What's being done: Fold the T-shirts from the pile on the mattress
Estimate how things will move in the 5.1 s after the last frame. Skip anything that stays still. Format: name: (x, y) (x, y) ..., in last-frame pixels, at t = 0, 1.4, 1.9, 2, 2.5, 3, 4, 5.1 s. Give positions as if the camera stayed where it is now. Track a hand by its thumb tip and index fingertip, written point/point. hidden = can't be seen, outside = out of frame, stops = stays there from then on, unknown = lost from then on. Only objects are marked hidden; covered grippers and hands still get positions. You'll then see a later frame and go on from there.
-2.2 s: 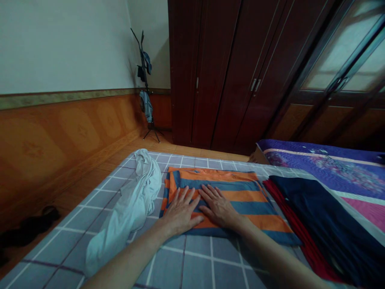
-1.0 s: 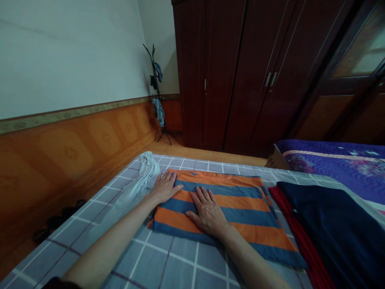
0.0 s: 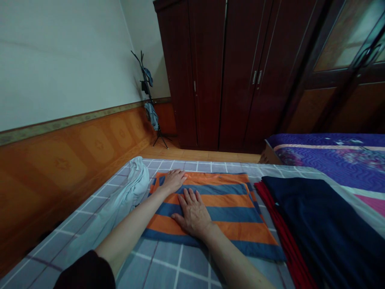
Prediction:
left hand: (186, 177)/(187, 174) (236, 184)/(234, 183) (240, 183)/(237, 183) (241, 182)/(239, 182) (223, 173)/(222, 166) (169, 218)/(173, 200) (156, 238)/(163, 220) (156, 232)/(150, 240)
right hand: (172, 214)/(179, 196) (176, 212)/(175, 190) (176, 216)/(171, 199) (176, 217)/(171, 200) (174, 213)/(176, 193) (174, 212)/(177, 196) (217, 233)/(220, 215) (190, 208)/(196, 196)

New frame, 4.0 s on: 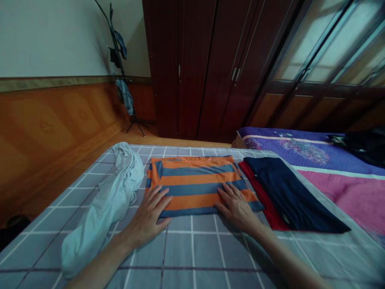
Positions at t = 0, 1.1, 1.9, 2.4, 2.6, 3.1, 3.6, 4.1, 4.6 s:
left hand: (167, 215)/(172, 199) (168, 210)/(162, 218) (166, 212)/(175, 198) (167, 212)/(175, 197) (167, 212)/(175, 197) (166, 213)/(173, 198) (167, 212)/(174, 197) (160, 201)/(163, 189) (144, 187)/(147, 182)
right hand: (218, 202)/(219, 189) (195, 186)/(197, 177) (195, 180)/(198, 170) (207, 183)/(207, 171) (214, 181)/(218, 169) (194, 205)/(197, 185) (239, 185)/(243, 177) (237, 181)/(238, 185) (203, 162)/(201, 160)

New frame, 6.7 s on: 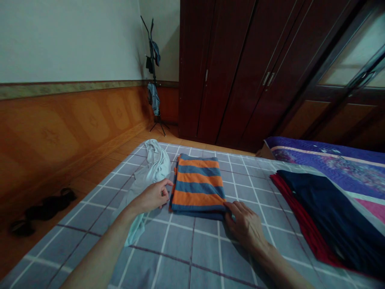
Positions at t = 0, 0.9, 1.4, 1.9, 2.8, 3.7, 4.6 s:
orange and blue striped T-shirt: (198, 185) (200, 185) (200, 185) (200, 185) (198, 184) (202, 187) (205, 202)
left hand: (169, 199)/(174, 188) (176, 208)/(181, 201) (175, 208)/(183, 195) (170, 208)/(177, 200) (170, 206)/(166, 208) (172, 212)/(182, 214) (235, 200)/(237, 184)
right hand: (229, 211)/(224, 206) (227, 209)/(224, 208) (228, 211)/(224, 209) (228, 210)/(224, 208) (230, 215)/(224, 213) (243, 221)/(235, 225) (203, 244)/(197, 232)

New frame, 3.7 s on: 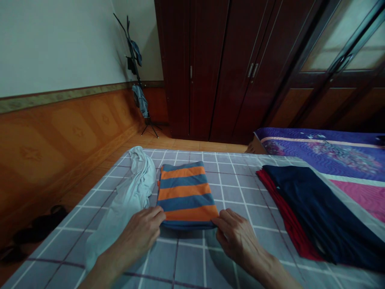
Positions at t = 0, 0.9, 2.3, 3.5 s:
orange and blue striped T-shirt: (185, 194) (188, 209) stops
left hand: (152, 227)/(163, 227) (219, 204)/(222, 186) (210, 204)/(212, 185) (193, 222)/(195, 199)
right hand: (224, 228)/(216, 232) (186, 256)/(179, 244) (187, 257)/(180, 243) (204, 223)/(195, 207)

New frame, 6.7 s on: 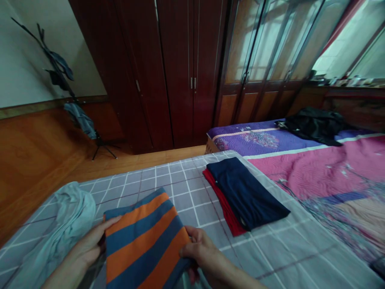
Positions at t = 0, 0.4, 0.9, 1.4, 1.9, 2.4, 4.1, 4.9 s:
orange and blue striped T-shirt: (146, 241) (213, 221) (266, 193) (275, 187) (149, 191) stops
pale blue T-shirt: (54, 237) (54, 237) (54, 237) (54, 237) hidden hidden outside (59, 250)
left hand: (124, 215)/(123, 218) (178, 183)/(180, 182) (220, 163)/(221, 164) unknown
right hand: (179, 255)/(171, 245) (255, 223)/(241, 214) (281, 196)/(277, 194) (284, 198)/(278, 194) (240, 205)/(249, 188) (244, 191)/(247, 180) unknown

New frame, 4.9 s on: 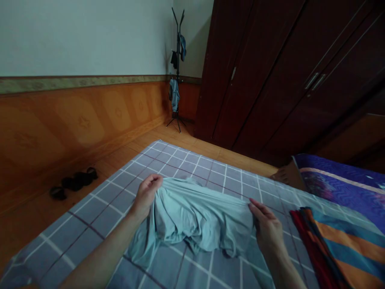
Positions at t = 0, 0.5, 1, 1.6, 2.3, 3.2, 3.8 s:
pale blue T-shirt: (196, 217) (199, 219) (190, 221) (196, 219) (209, 229) (203, 219) (233, 220)
left hand: (165, 180)/(163, 182) (173, 227)/(183, 213) (166, 183)/(164, 178) (180, 217)/(182, 221) (184, 238)/(200, 211) (170, 184)/(167, 187) (175, 171)/(182, 169)
right hand: (247, 206)/(248, 202) (241, 214)/(239, 211) (273, 205)/(268, 193) (182, 259)/(183, 234) (253, 209)/(248, 214) (241, 210)/(242, 221) (299, 210)/(292, 207)

